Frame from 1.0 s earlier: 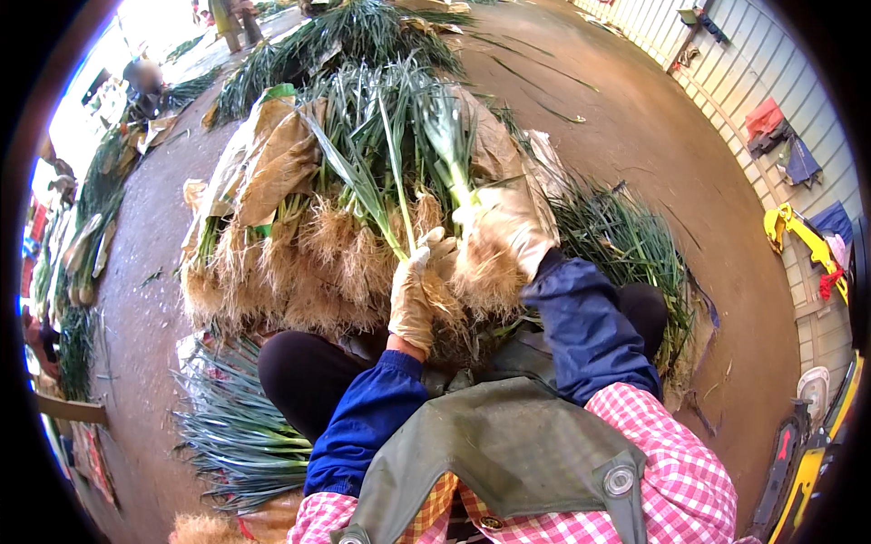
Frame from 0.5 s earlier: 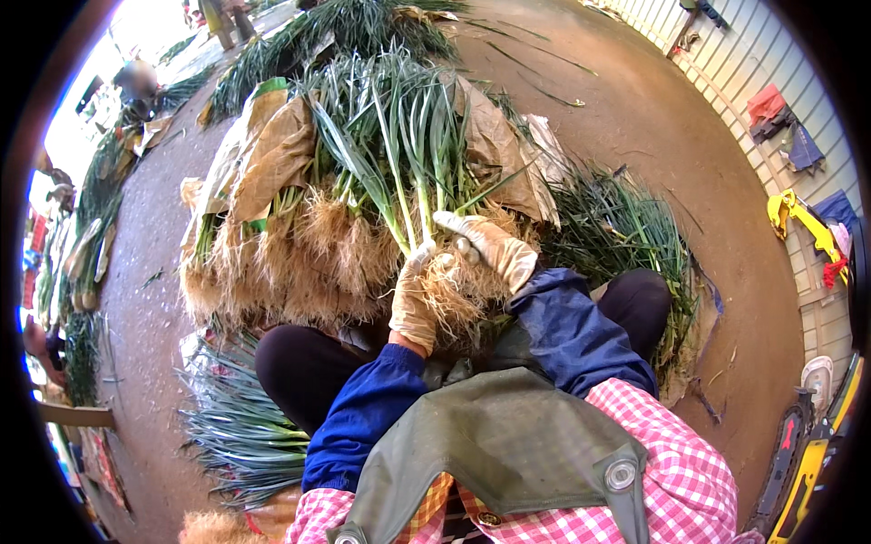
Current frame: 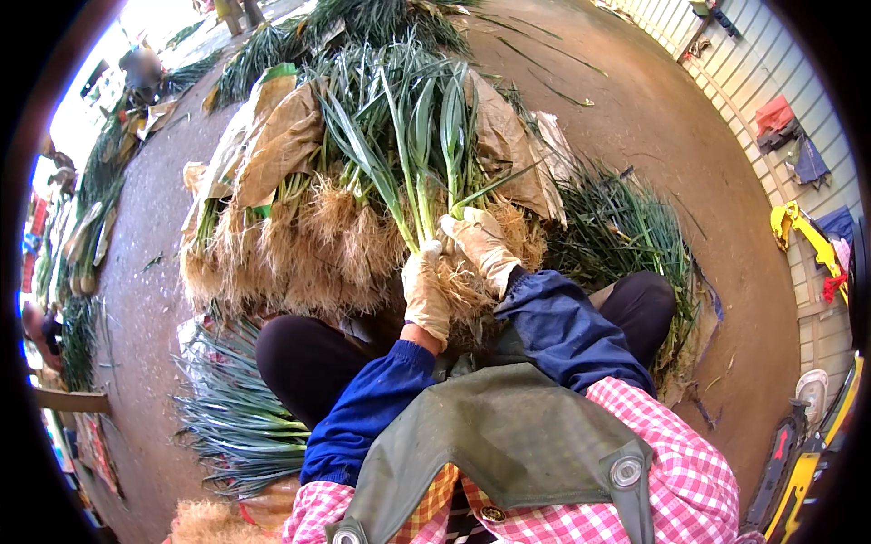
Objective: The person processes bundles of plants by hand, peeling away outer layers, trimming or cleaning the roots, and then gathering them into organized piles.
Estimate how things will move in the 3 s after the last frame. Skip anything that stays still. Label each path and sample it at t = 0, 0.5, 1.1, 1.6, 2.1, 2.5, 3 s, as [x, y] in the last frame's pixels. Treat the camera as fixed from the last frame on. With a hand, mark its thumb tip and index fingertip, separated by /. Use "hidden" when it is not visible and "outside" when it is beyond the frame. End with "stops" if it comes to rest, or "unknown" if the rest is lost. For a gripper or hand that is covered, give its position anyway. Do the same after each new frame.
small bunch of leeks: [425, 204] [423, 205] [430, 206] [430, 209] [431, 214] [429, 211] [440, 215]
thin outer leek leaf: [495, 185] [490, 179] [512, 159] [509, 184] [523, 187] [497, 184] [695, 221]
left hand: [435, 242]/[444, 238] [428, 239]/[446, 232] [430, 239]/[454, 239] [463, 253]/[456, 245] [457, 252]/[467, 255] [438, 240]/[457, 239] [460, 246]/[470, 241]
right hand: [446, 217]/[450, 221] [436, 195]/[434, 209] [481, 190]/[468, 195] [427, 185]/[436, 183] [448, 197]/[461, 191] [494, 194]/[494, 211] [689, 224]/[686, 225]

